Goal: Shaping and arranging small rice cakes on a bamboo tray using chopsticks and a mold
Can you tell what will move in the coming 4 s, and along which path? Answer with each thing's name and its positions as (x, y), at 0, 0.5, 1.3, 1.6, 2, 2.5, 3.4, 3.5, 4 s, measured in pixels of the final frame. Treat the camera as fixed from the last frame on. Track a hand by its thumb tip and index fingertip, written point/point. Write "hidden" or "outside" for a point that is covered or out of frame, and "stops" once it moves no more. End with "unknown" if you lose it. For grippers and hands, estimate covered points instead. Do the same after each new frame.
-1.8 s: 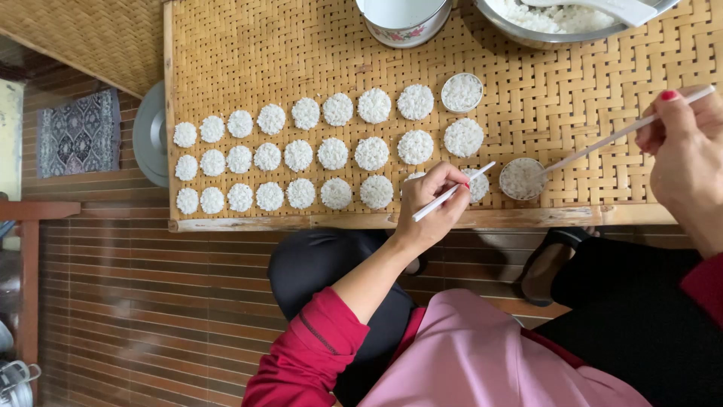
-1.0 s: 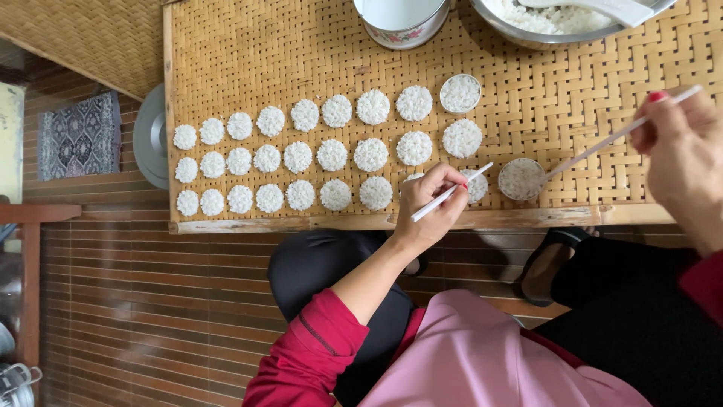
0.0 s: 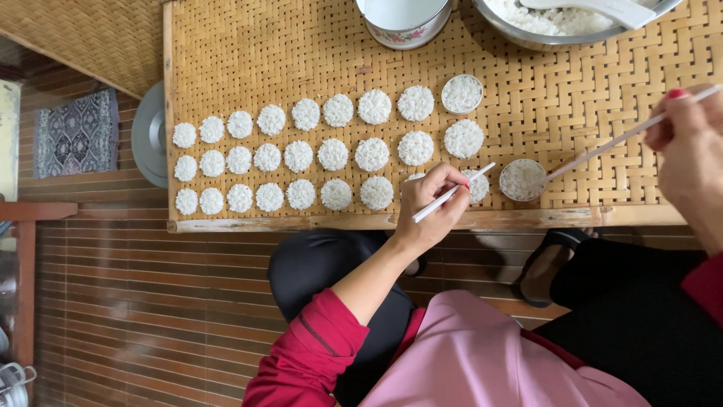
white chopstick: (454, 191) (453, 191) (447, 177) (420, 155) (454, 84) (358, 72) (332, 88) stops
white chopstick: (635, 131) (631, 128) (470, 137) (450, 127) (429, 69) (358, 48) (330, 69) stops
left hand: (464, 191)/(464, 191) (465, 191)/(465, 193) (442, 157)/(465, 149) (407, 141)/(434, 148) (402, 74)/(430, 79) (323, 62)/(358, 61) (315, 83)/(334, 77) stops
right hand: (677, 94)/(667, 99) (672, 97)/(662, 107) (519, 118)/(512, 122) (512, 108)/(499, 106) unknown

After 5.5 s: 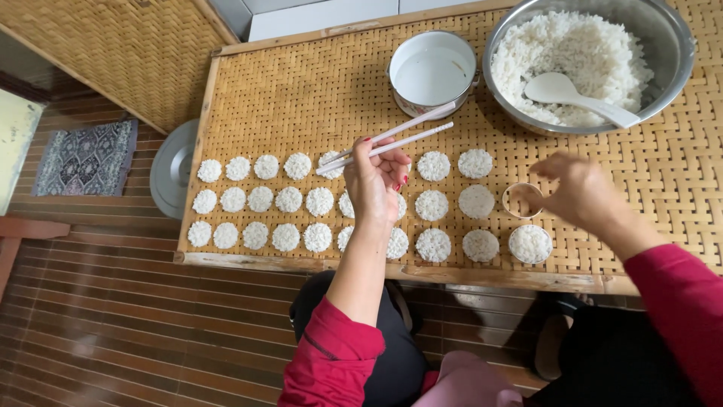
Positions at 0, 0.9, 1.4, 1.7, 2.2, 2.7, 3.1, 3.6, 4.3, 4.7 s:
white chopstick: (385, 148) (399, 149) (411, 157) (440, 160) (474, 147) (483, 149) (485, 149) (473, 144) (463, 151) (464, 173)
white chopstick: (391, 132) (407, 135) (418, 145) (448, 149) (473, 139) (485, 141) (484, 140) (473, 137) (465, 142) (467, 164)
white plastic rice paddle: (576, 98) (621, 65) (579, 99) (582, 104) (571, 107) (565, 100) (575, 114) (590, 116) (596, 113) (567, 193)
left hand: (374, 139)/(395, 139) (390, 141)/(409, 140) (406, 151)/(428, 150) (444, 151)/(459, 143) (481, 141)/(496, 134) (490, 143)/(504, 129) (490, 147)/(502, 127) (482, 141)/(493, 122) (473, 145)/(481, 127) (472, 169)/(482, 149)
right hand: (520, 193)/(533, 166) (647, 80)/(648, 75) (620, 107)/(605, 104) (634, 109)/(613, 100) (638, 114)/(612, 110) (623, 105)/(592, 101) (631, 131)/(613, 117) (652, 137)/(637, 125) (656, 144)/(645, 124) (619, 225)/(606, 199)

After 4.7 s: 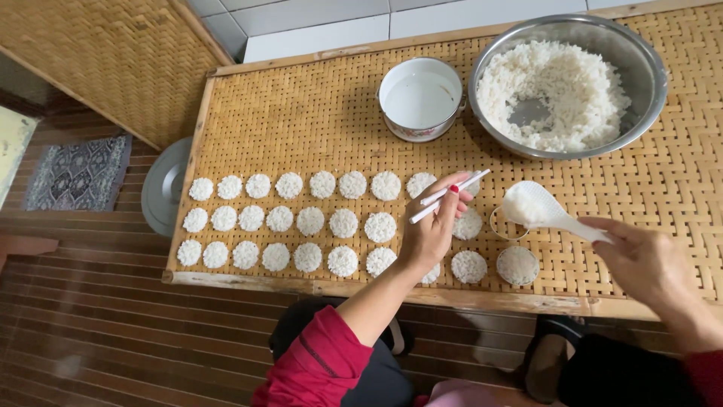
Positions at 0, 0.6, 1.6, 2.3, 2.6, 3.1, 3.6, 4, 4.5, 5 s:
white chopstick: (450, 197) (457, 205) (466, 209) (459, 206) (457, 206) (464, 209) (464, 212) (459, 209) (454, 198) (456, 200)
white chopstick: (452, 188) (460, 198) (469, 201) (461, 200) (461, 199) (468, 202) (469, 205) (464, 202) (461, 190) (480, 194)
white plastic rice paddle: (551, 214) (536, 211) (575, 117) (560, 138) (577, 135) (545, 209) (530, 202) (541, 203) (566, 120) (565, 130)
left hand: (457, 193)/(466, 174) (467, 202)/(477, 184) (480, 203)/(488, 191) (469, 202)/(478, 186) (469, 202)/(477, 188) (475, 206)/(482, 194) (477, 208)/(485, 195) (473, 204)/(480, 192) (457, 191)/(478, 183) (461, 193)/(476, 192)
right hand: (602, 245)/(589, 219) (595, 255)/(574, 221) (623, 142)/(611, 122) (614, 154)/(602, 143) (638, 165)/(627, 146) (607, 234)/(590, 213) (587, 244)/(570, 215) (600, 236)/(584, 213) (594, 138)/(592, 125) (557, 209)/(537, 181)

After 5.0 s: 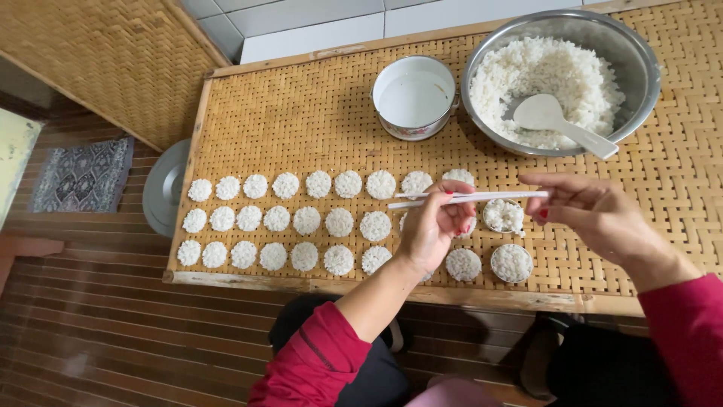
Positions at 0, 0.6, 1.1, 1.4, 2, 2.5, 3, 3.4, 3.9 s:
white chopstick: (450, 201) (456, 211) (487, 251) (483, 249) (479, 250) (475, 243) (479, 256) (471, 241) (467, 238)
white chopstick: (474, 194) (611, 187) (598, 221) (588, 223) (595, 221) (588, 218) (582, 225) (588, 216) (591, 221)
left hand: (455, 194)/(469, 193) (461, 204)/(477, 208) (500, 247)/(500, 253) (496, 244)/(498, 251) (493, 246)/(491, 254) (487, 238)/(489, 244) (492, 251)/(489, 260) (483, 237)/(485, 242) (478, 232)/(481, 235)
right hand: (553, 209)/(533, 180) (650, 179)/(636, 178) (631, 209)/(615, 212) (623, 208)/(607, 211) (630, 209)/(618, 209) (612, 208)/(599, 209) (612, 212)/(598, 216) (611, 209)/(599, 209) (619, 210)/(608, 211)

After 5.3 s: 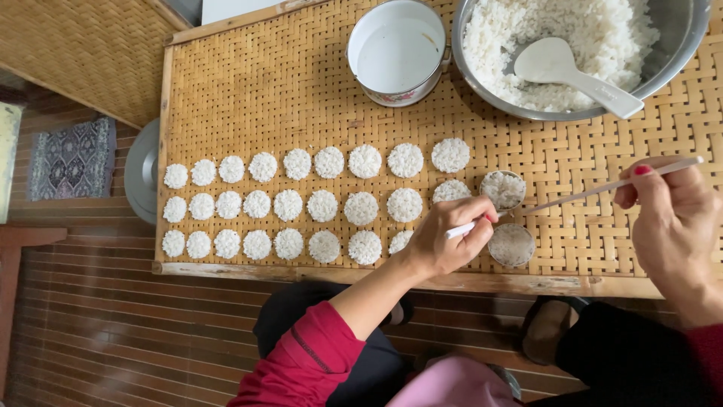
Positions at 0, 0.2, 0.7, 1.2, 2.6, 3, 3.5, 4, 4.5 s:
white chopstick: (473, 225) (480, 230) (471, 219) (456, 198) stops
white chopstick: (610, 187) (601, 188) (611, 179) (607, 177) (583, 170) (585, 166) (600, 162) (592, 168) (580, 170)
left hand: (490, 218)/(488, 229) (494, 223)/(492, 234) (489, 212)/(490, 218) (467, 190)/(468, 189) (473, 191)/(475, 195) (472, 193)/(473, 197) (476, 195)/(476, 199) (470, 191)/(471, 194) (472, 192)/(472, 195)
right hand: (642, 171)/(627, 174) (630, 175)/(617, 177) (633, 169)/(620, 170) (643, 167)/(631, 168) (616, 160)/(606, 160) (621, 158)/(613, 156) (635, 154)/(635, 152) (620, 162)/(611, 160) (616, 159)/(606, 160)

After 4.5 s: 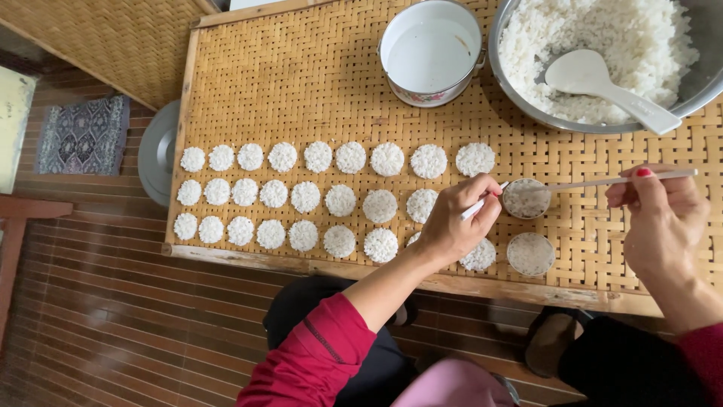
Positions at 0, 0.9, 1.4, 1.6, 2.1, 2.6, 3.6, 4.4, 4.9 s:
white chopstick: (607, 182) (618, 183) (625, 187) (630, 188) (631, 187) (629, 194) (635, 188) (639, 181) (642, 182)
right hand: (645, 173)/(634, 174) (648, 175)/(641, 174) (650, 179)/(646, 175) (658, 177)/(651, 178) (664, 175)/(652, 177) (670, 177)/(654, 178) (691, 174)/(667, 176) (679, 171)/(671, 170) (682, 173)/(666, 175)

